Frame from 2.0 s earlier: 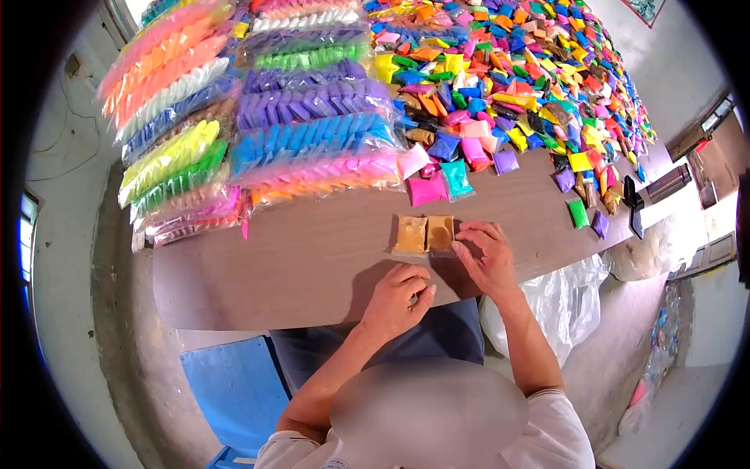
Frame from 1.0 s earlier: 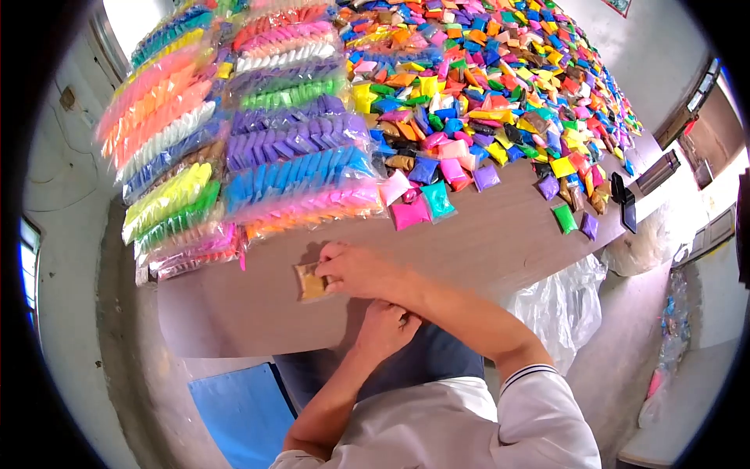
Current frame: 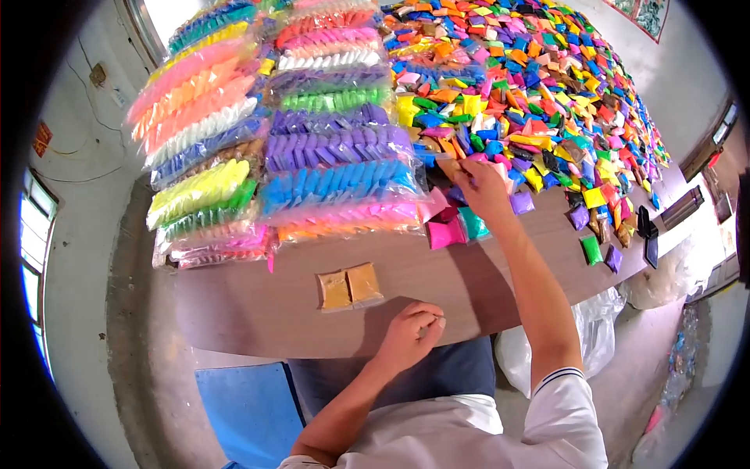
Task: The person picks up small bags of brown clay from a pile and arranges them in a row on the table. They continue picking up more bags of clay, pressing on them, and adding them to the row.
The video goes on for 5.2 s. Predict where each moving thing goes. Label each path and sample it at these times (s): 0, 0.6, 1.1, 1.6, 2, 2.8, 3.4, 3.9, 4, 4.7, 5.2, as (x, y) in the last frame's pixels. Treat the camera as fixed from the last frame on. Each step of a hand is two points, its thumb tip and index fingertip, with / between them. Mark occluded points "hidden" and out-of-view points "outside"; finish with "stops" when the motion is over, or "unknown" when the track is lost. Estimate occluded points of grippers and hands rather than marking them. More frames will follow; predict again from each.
brown clay bag: (450, 169) (442, 306) (445, 308) (453, 284) (395, 274) (387, 277) stops
brown clay bag: hidden hidden hidden hidden hidden hidden hidden (462, 146) (475, 151) (432, 311) (440, 311)
right hand: (456, 175)/(461, 173) (453, 313)/(444, 312) (451, 313)/(442, 311) (449, 290)/(445, 279) (413, 286)/(398, 270) (404, 277)/(401, 264) (437, 153)/(424, 133) (460, 146)/(457, 136) (482, 156)/(475, 146) (454, 319)/(450, 312) (443, 310)/(432, 307)

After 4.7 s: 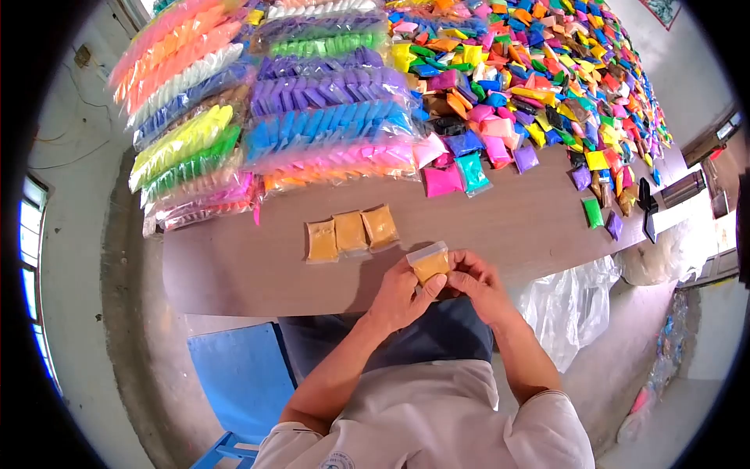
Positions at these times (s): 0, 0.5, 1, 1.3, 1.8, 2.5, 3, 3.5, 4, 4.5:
brown clay bag: (429, 263) (437, 263) (444, 260) (446, 260) (441, 262) (454, 243) (408, 218) stops
left hand: (443, 279)/(442, 267) (441, 284)/(439, 274) (442, 280)/(441, 268) (446, 286)/(444, 273) (437, 276)/(440, 275) (441, 279)/(439, 276) (445, 287)/(434, 287) stops
right hand: (453, 272)/(448, 264) (440, 261)/(429, 258) (441, 263)/(433, 263) (438, 271)/(434, 277) (440, 273)/(436, 281) (451, 245)/(442, 239) (425, 236)/(415, 215) (444, 184)/(435, 172) (439, 103)/(436, 93) (479, 128)/(461, 116)

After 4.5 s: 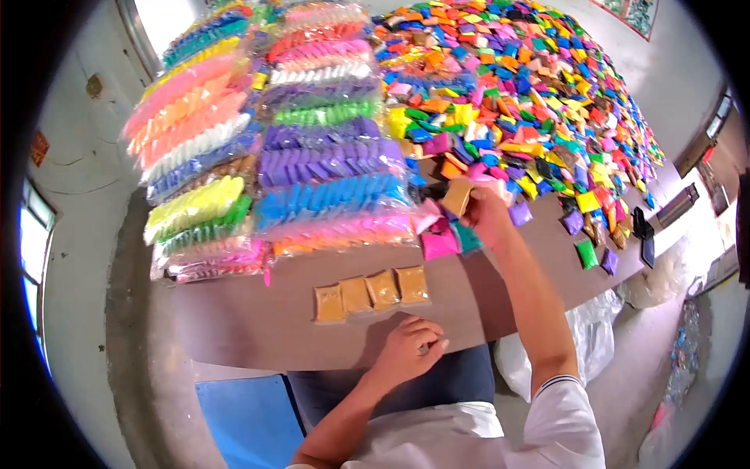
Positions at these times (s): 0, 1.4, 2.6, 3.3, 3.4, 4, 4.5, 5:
brown clay bag: (457, 197) (441, 280) (448, 325) (448, 319) (448, 320) (452, 324) (449, 321) (445, 283)
right hand: (470, 192)/(454, 181) (452, 299)/(441, 282) (449, 323)/(442, 314) (445, 326)/(438, 317) (444, 327)/(438, 318) (453, 322)/(442, 318) (451, 322)/(442, 318) (447, 280)/(453, 262)

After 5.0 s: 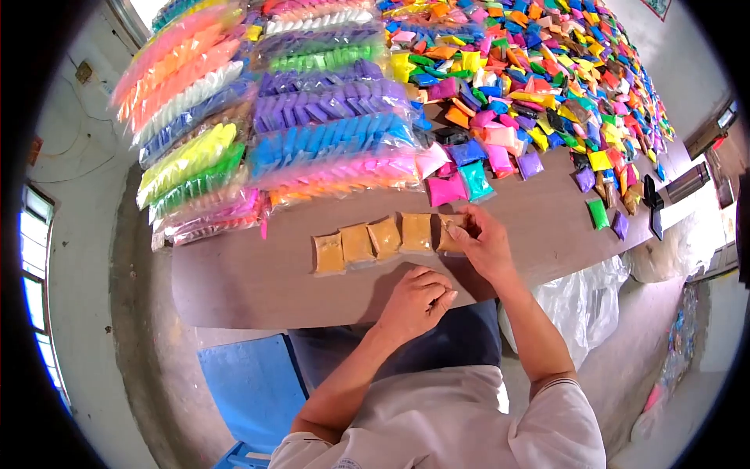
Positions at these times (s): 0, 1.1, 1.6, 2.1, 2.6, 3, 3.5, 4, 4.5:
brown clay bag: hidden hidden hidden hidden (490, 176) (472, 262) (453, 272) (454, 270) (481, 225)
right hand: (455, 229)/(461, 210) (380, 258)/(385, 237) (422, 87)/(415, 81) (413, 99)/(414, 88) (487, 174)/(486, 178) (488, 248)/(472, 261) (462, 280)/(452, 265) (451, 282)/(446, 276) (482, 235)/(491, 222)

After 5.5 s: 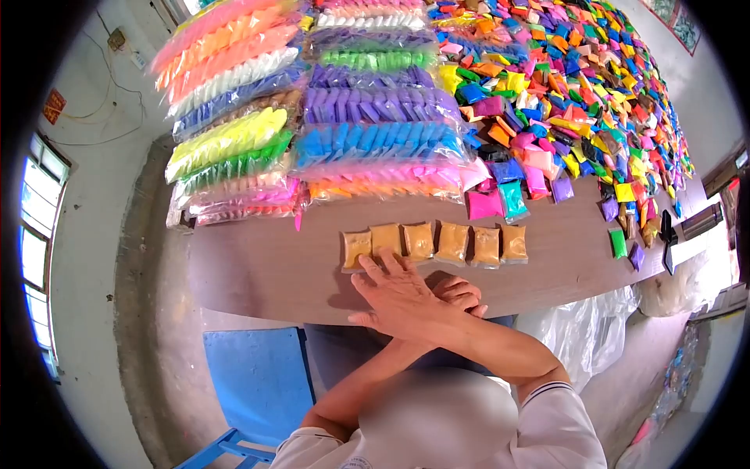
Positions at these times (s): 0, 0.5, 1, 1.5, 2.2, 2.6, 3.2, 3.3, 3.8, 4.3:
brown clay bag: (418, 240) (417, 241) (408, 227) stops
brown clay bag: (452, 242) (454, 236) (439, 224) (437, 230) stops
brown clay bag: (485, 246) (485, 246) (485, 246) (484, 245) (467, 233) stops
brown clay bag: (513, 244) (513, 244) (513, 244) (514, 240) (495, 234) stops
left hand: (481, 307)/(471, 307) (477, 309)/(480, 285) (474, 319)/(481, 290) (483, 309)/(477, 307) (490, 305)/(481, 307) (537, 298)/(521, 298) (528, 301)/(525, 300) (530, 285)/(527, 283) (539, 293)/(530, 293) (534, 291)/(525, 292)
right hand: (357, 318)/(359, 277) (413, 284)/(424, 251) (403, 266)/(420, 241) (512, 260)/(519, 242) (511, 238)/(514, 231) (542, 212)/(541, 207) (454, 73)/(455, 59) (449, 77)/(451, 68) (461, 73)/(464, 58) (467, 101)/(462, 96)

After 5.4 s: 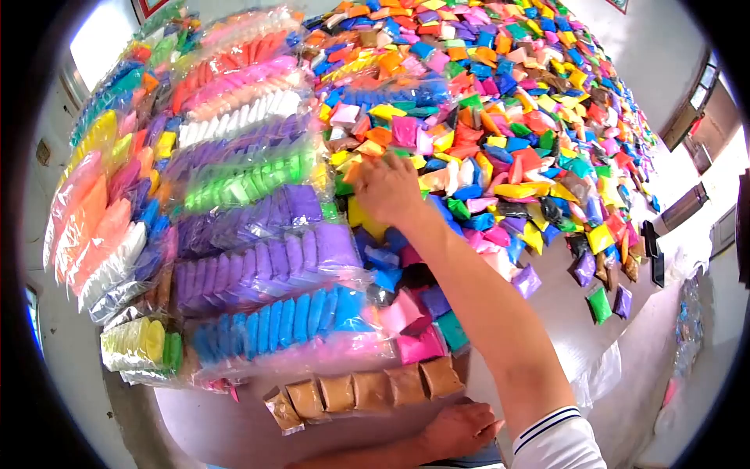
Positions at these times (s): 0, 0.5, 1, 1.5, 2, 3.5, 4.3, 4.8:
brown clay bag: hidden hidden hidden (620, 278) (610, 274) (520, 412) (523, 402) (491, 381)
left hand: (498, 427)/(485, 426) (502, 425)/(485, 427) (500, 426)/(488, 428) (496, 422)/(487, 424) (497, 420)/(488, 421) (501, 420)/(492, 415) (496, 412)/(487, 414) (500, 431)/(494, 428)
right hand: (357, 181)/(365, 174) (455, 250)/(477, 208) (437, 243)/(434, 205) (509, 225)/(520, 202) (602, 271)/(606, 263) (521, 403)/(513, 389) (525, 381)/(513, 377) (492, 366)/(495, 351)

